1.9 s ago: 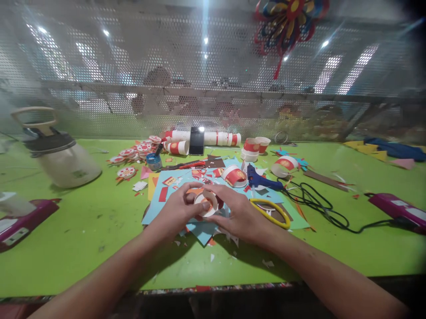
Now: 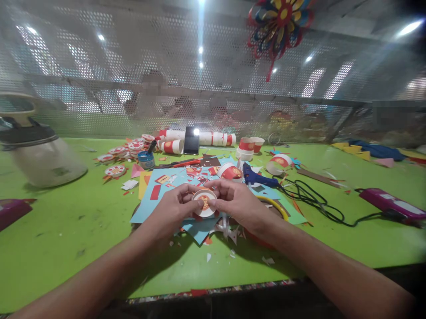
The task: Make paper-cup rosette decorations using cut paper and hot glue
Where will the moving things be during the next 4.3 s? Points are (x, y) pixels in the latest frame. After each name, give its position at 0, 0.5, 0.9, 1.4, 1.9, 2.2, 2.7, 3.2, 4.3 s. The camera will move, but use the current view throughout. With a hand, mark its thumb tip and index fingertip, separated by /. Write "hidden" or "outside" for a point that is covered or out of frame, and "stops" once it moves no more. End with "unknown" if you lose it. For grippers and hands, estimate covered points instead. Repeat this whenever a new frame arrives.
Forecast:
white paper cup base: (204, 203) (204, 203) (199, 197) (198, 189) (200, 194) (200, 193) (197, 189) (197, 188) (188, 191)
round orange paper emblem: (204, 203) (204, 203) (199, 197) (197, 188) (200, 193) (199, 192) (197, 188) (197, 188) (187, 190)
blue hot glue gun: (255, 177) (255, 177) (255, 177) (252, 175) (254, 168) (266, 150) (264, 162) (273, 146) (251, 149)
left hand: (210, 202)/(204, 197) (209, 199)/(204, 195) (205, 197)/(199, 191) (201, 190)/(199, 184) (204, 192)/(202, 190) (206, 190)/(201, 189) (203, 186)/(200, 186) (202, 186)/(198, 183) (193, 185)/(189, 183)
right hand: (206, 203)/(201, 190) (207, 203)/(202, 190) (224, 174)/(222, 169) (255, 180)/(254, 174) (259, 177)/(260, 170) (269, 162)/(268, 153) (266, 171)/(266, 175) (270, 156)/(266, 166) (250, 155)/(247, 169)

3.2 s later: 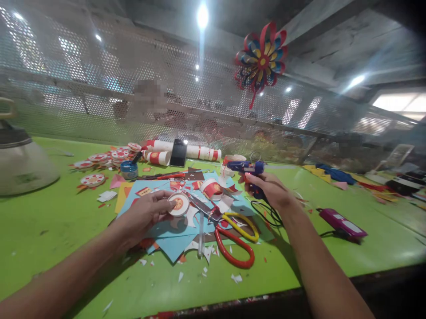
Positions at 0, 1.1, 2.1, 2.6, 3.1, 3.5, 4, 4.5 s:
white paper cup base: (178, 205) (168, 207) (171, 201) (171, 198) (171, 197) (171, 196) (175, 199) (175, 200)
round orange paper emblem: (178, 204) (168, 206) (171, 201) (171, 197) hidden hidden hidden hidden
blue hot glue gun: (248, 169) (229, 171) (217, 194) (217, 190) (221, 186) (217, 193) (214, 196) (213, 198)
left hand: (183, 203)/(179, 199) (174, 201)/(170, 199) (175, 198)/(172, 189) (174, 206)/(176, 185) unknown
right hand: (246, 178)/(243, 186) (228, 176)/(226, 187) (216, 201)/(214, 215) (217, 196)/(217, 213) (220, 192)/(220, 210) (219, 198)/(216, 213) (213, 202)/(217, 219) (213, 204)/(217, 219)

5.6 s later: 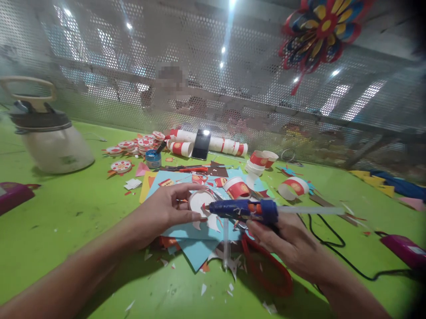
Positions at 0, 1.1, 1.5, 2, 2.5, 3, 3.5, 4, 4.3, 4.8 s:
white paper cup base: (201, 205) (199, 198) (193, 191) (185, 182) (181, 180) (185, 185) (200, 202) (202, 205) (204, 207) (204, 202)
round orange paper emblem: hidden hidden (196, 212) (196, 212) (196, 217) (202, 198) (209, 201) (219, 208) (219, 205) (225, 206)
blue hot glue gun: (248, 211) (252, 208) (266, 187) (248, 192) (242, 182) stops
left hand: (209, 216)/(209, 192) (205, 210)/(203, 185) (199, 199)/(195, 177) (191, 190)/(186, 172) (188, 187)/(182, 171) (192, 191)/(187, 173) (207, 215)/(204, 189) (207, 218)/(207, 191) (207, 220)/(210, 193) (206, 213)/(205, 187)
right hand: (247, 219)/(250, 233) (257, 221)/(259, 234) (262, 195)/(262, 189) (259, 202)/(250, 190) (200, 215)/(201, 217) (204, 197)/(204, 209) (212, 199)/(211, 198) (223, 200)/(211, 201) (224, 205)/(215, 201) (228, 206)/(219, 204)

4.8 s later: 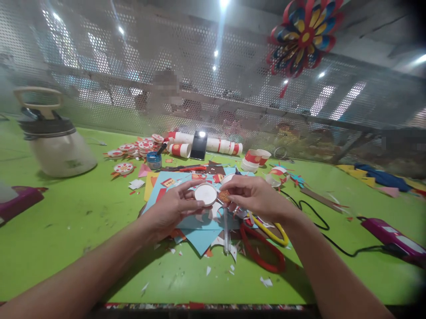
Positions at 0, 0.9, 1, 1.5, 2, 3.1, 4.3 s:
round orange paper emblem: (224, 197) (225, 193) (221, 193) (217, 200) (217, 203) (212, 204) (209, 204)
left hand: (209, 204)/(206, 183) (211, 199)/(202, 177) (212, 199)/(202, 178) (208, 206)/(209, 184) (208, 205)/(207, 194) stops
right hand: (227, 197)/(219, 196) (225, 192)/(230, 196) (222, 192)/(227, 198) (221, 196)/(220, 205) (221, 198)/(224, 204) (216, 200)/(216, 204) (213, 196)/(216, 204)

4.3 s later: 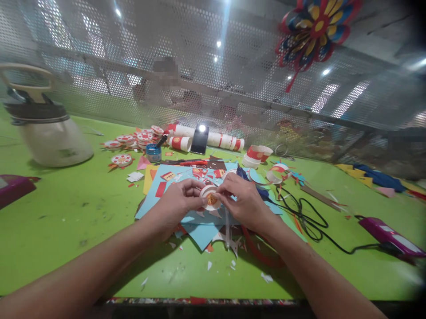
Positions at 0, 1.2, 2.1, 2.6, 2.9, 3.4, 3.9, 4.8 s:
right hand: (216, 192)/(219, 199) (214, 192)/(219, 200) (209, 198)/(212, 197) (211, 197)/(212, 197) (210, 201)/(210, 187) (210, 204)/(208, 195) (210, 204)/(208, 195) (213, 206)/(209, 192)

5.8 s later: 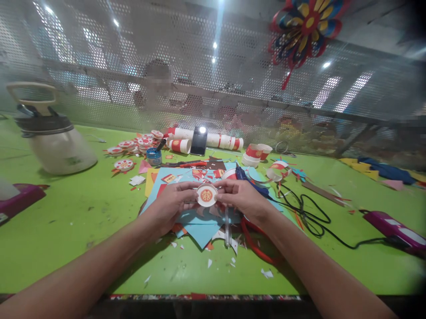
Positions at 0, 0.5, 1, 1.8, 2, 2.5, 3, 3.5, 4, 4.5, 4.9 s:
left hand: (206, 194)/(206, 188) (212, 199)/(205, 191) (210, 201)/(205, 192) (210, 195)/(203, 197) (212, 195)/(205, 195) (211, 197)/(203, 190) (210, 199)/(204, 193) (204, 189)/(206, 191) (211, 197)/(206, 198) (206, 202)/(210, 199) (210, 207)/(215, 200)

